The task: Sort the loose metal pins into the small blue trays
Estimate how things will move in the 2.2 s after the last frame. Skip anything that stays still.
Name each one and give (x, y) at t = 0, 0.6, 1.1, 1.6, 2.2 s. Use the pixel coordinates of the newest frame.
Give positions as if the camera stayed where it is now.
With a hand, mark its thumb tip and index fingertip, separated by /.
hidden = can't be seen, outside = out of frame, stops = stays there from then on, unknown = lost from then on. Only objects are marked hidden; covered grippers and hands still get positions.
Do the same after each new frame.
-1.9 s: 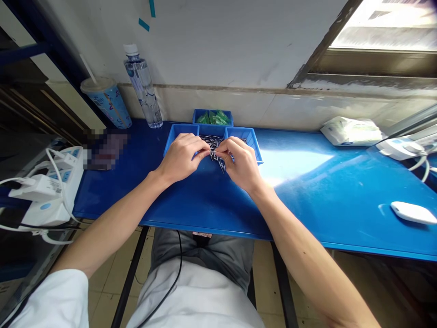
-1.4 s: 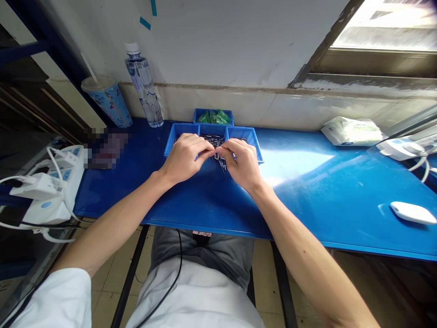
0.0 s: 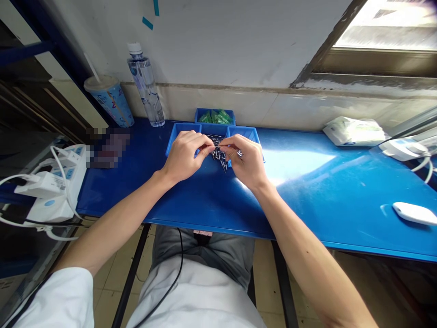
right hand: (223, 145)/(220, 151) (219, 150)/(218, 156) (220, 147)/(223, 161) (223, 147)/(220, 151) (219, 149)/(222, 160)

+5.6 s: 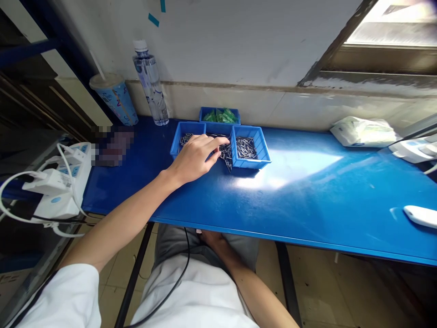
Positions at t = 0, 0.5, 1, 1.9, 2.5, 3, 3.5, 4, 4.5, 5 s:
left hand: (218, 152)/(229, 145) (217, 150)/(227, 143) (216, 154)/(226, 148) (217, 151)/(218, 157) (216, 143)/(218, 148) (220, 137)/(221, 139) (224, 144)/(225, 146) (224, 140)/(226, 140) (225, 141)/(224, 142) (222, 139)/(220, 142)

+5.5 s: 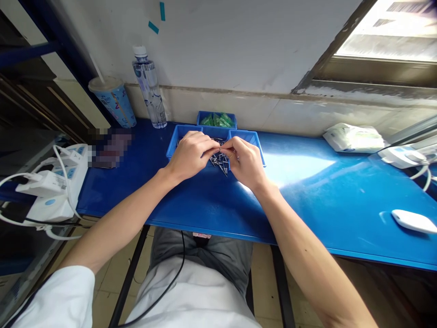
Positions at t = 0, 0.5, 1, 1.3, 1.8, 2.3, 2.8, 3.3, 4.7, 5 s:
right hand: (223, 147)/(223, 153) (227, 143)/(225, 152) (225, 145)/(225, 153) (223, 144)/(232, 160) (227, 143)/(223, 147) (225, 145)/(225, 152) (224, 143)/(227, 156) (230, 141)/(226, 148) (225, 143)/(225, 153) (225, 144)/(225, 152)

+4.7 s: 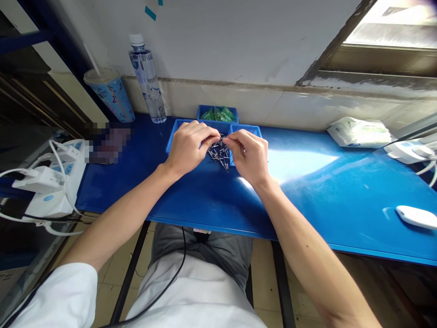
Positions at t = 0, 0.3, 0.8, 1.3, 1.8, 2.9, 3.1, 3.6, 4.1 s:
left hand: (220, 136)/(217, 140) (219, 138)/(220, 142) (223, 143)/(223, 146) (224, 138)/(219, 142) (220, 138)/(216, 142) (220, 138)/(216, 142) (222, 139)/(216, 144) (219, 139)/(216, 144) (225, 144)/(223, 146)
right hand: (226, 138)/(225, 147) (226, 138)/(226, 147) (224, 138)/(232, 154) (226, 136)/(227, 150) (227, 137)/(224, 144) (226, 138)/(225, 145) (225, 138)/(226, 147) (227, 138)/(221, 143) (223, 138)/(239, 156)

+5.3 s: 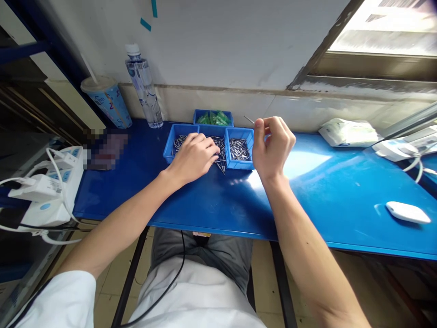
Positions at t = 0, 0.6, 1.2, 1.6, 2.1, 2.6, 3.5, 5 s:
small blue tray of metal pins: (179, 140) (179, 140) (179, 143) (181, 148) (177, 169) (176, 166) (173, 165) (172, 163)
small blue tray of metal pins: (240, 149) (240, 149) (241, 150) (242, 152) (247, 173) (244, 166) (251, 165) (251, 155)
small blue tray of green pieces: (213, 118) (213, 118) (213, 118) (212, 120) (211, 134) (209, 129) (209, 130) (133, 163)
pile of loose metal pins: (218, 151) (218, 151) (218, 151) (218, 151) (214, 166) stops
left hand: (216, 155)/(216, 153) (211, 160)/(209, 162) (198, 120)/(199, 124) (198, 128)/(198, 133) (196, 144)/(196, 149) (189, 140)/(189, 145) (186, 133)/(186, 138) (130, 165)/(133, 168)
right hand: (259, 119)/(254, 135) (224, 141)/(231, 156) (233, 128)/(227, 122) (230, 132)/(225, 130) (232, 147)/(226, 147) (240, 147)/(231, 137) (233, 131)/(233, 127) (148, 128)/(148, 125)

